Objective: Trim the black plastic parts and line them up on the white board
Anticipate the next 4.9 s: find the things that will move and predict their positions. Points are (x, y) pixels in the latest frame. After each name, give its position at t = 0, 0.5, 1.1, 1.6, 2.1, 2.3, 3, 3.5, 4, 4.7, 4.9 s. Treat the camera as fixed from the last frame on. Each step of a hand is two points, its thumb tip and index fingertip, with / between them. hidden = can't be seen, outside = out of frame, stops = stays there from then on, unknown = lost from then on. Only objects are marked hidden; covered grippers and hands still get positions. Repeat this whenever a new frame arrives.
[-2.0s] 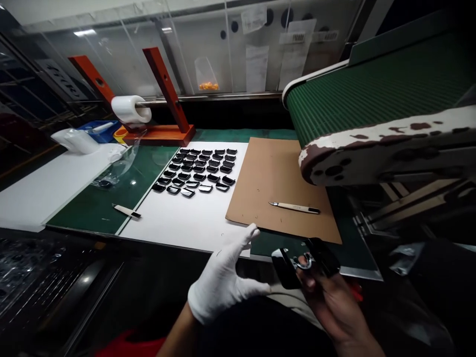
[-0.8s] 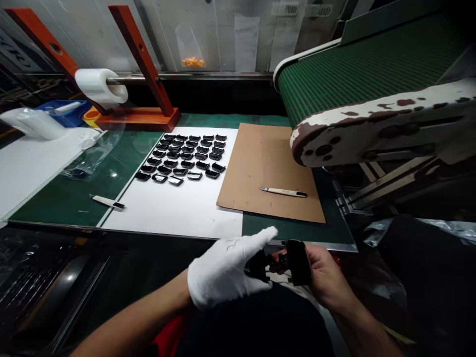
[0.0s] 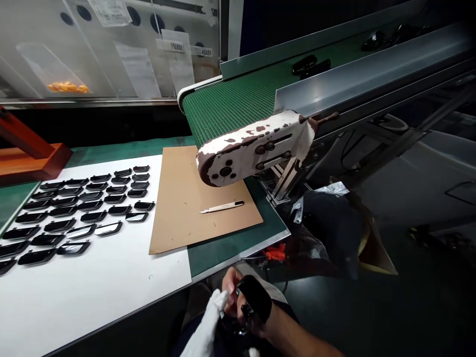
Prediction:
black plastic cover part: (227, 333) (219, 317) (228, 323) (203, 262) (184, 236) stops
black plastic cover part: (255, 297) (248, 292) (268, 298) (258, 263) (236, 270) (217, 298) (218, 313) (210, 313) (211, 314) (226, 334) (226, 350)
black plastic runner: (245, 316) (233, 305) (248, 308) (248, 281) (254, 265) (237, 285) (241, 299) (231, 295) (223, 294) (230, 311) (230, 322)
left hand: (244, 329)/(239, 284) (232, 324)/(229, 283) (248, 334)/(239, 288) (217, 270)/(199, 240) (196, 264)/(177, 231) (236, 340)/(206, 262) (242, 351)/(206, 267) (236, 340)/(200, 268) (218, 307)/(215, 273) (233, 342)/(219, 314) outside/(222, 331)
right hand: (242, 317)/(233, 323) (237, 300)/(247, 308) (253, 300)/(251, 314) (247, 276)/(247, 277) (248, 266)/(244, 274) (233, 285)/(234, 303) (233, 306)/(230, 316) (231, 284)/(221, 294) (215, 291)/(216, 287) (228, 326)/(234, 326) (229, 340)/(236, 336)

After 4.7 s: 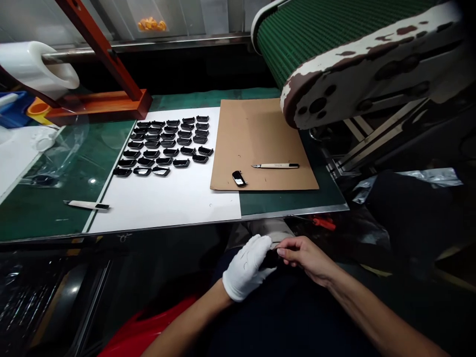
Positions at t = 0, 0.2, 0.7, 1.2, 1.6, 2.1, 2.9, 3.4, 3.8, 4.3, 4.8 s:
black plastic cover part: (271, 259) (272, 268) (265, 253) (259, 238) (234, 230) (219, 232) (229, 260) (236, 257) (239, 257) (240, 255) (239, 253)
cream-handled trimming knife: (276, 166) (276, 166) (276, 166) (276, 166) (270, 166) (284, 180) (265, 228) (268, 229) (269, 231) (269, 233) (268, 238)
left hand: (274, 268)/(269, 243) (278, 279)/(274, 253) (261, 253)/(268, 234) (255, 249)/(250, 218) (249, 239)/(231, 206) (248, 245)/(221, 205) (263, 273)/(230, 215) (269, 272)/(236, 214) (271, 272)/(238, 217) (270, 271)/(239, 218) (268, 263)/(238, 217)
right hand: (275, 253)/(278, 257) (278, 262)/(279, 263) (266, 242)/(267, 250) (400, 209)/(408, 208) (273, 172)/(270, 163) (278, 184)/(270, 180) (245, 309)/(261, 242) (248, 297)/(264, 241) (250, 294)/(266, 242) (251, 291)/(267, 244) (249, 284)/(267, 247)

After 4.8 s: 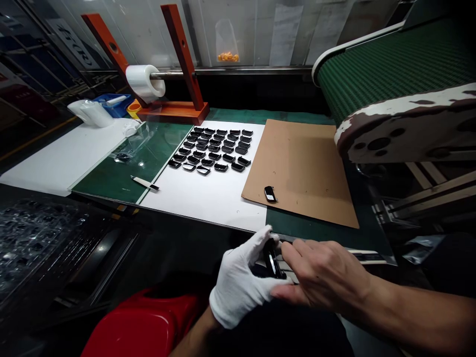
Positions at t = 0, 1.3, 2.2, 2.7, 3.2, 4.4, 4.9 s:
black plastic cover part: (270, 193) (270, 193) (271, 194) (293, 237) (298, 252) (293, 243) (293, 243)
black plastic cover part: (271, 259) (228, 230) (233, 204) stops
cream-handled trimming knife: (296, 258) (276, 306) (306, 270) (327, 245) (321, 246) (318, 242) (318, 241)
left hand: (294, 282)/(270, 227) (233, 235)/(223, 207) (277, 207)/(276, 181) (315, 267)/(288, 204) (322, 283)/(292, 213) (317, 264)/(287, 211) (314, 267)/(288, 211)
right hand: (271, 293)/(292, 267) (266, 271)/(257, 276) unknown

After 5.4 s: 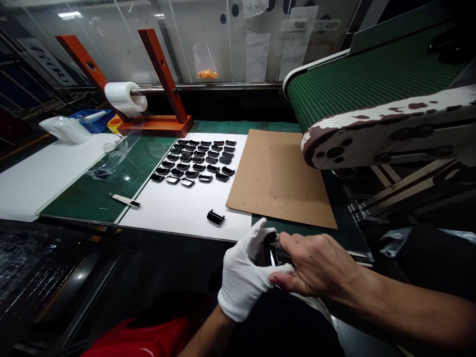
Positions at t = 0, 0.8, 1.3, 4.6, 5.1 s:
black plastic cover part: (271, 250) (267, 248) (253, 241) hidden (211, 204)
pair of black plastic parts on a runner: (451, 46) (451, 46) hidden (473, 20) (287, 215)
left hand: (289, 269)/(265, 221) (288, 266)/(262, 221) (274, 256)/(244, 211) outside (293, 255)/(349, 217)
right hand: (270, 279)/(286, 253) (268, 269)/(283, 257) (261, 262)/(273, 246) unknown

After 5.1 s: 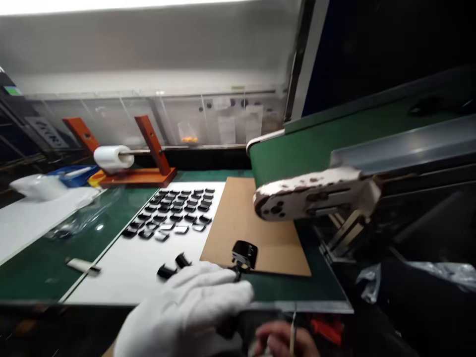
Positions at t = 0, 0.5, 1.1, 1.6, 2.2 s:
cream-handled trimming knife: hidden (264, 322) (275, 326) (278, 329) (279, 333)
pair of black plastic parts on a runner: (238, 278) (242, 340) (261, 318) (255, 321) (251, 356)
left hand: (235, 328)/(259, 286) outside/(241, 349) outside/(212, 285) outside/(243, 279) outside/(239, 308)

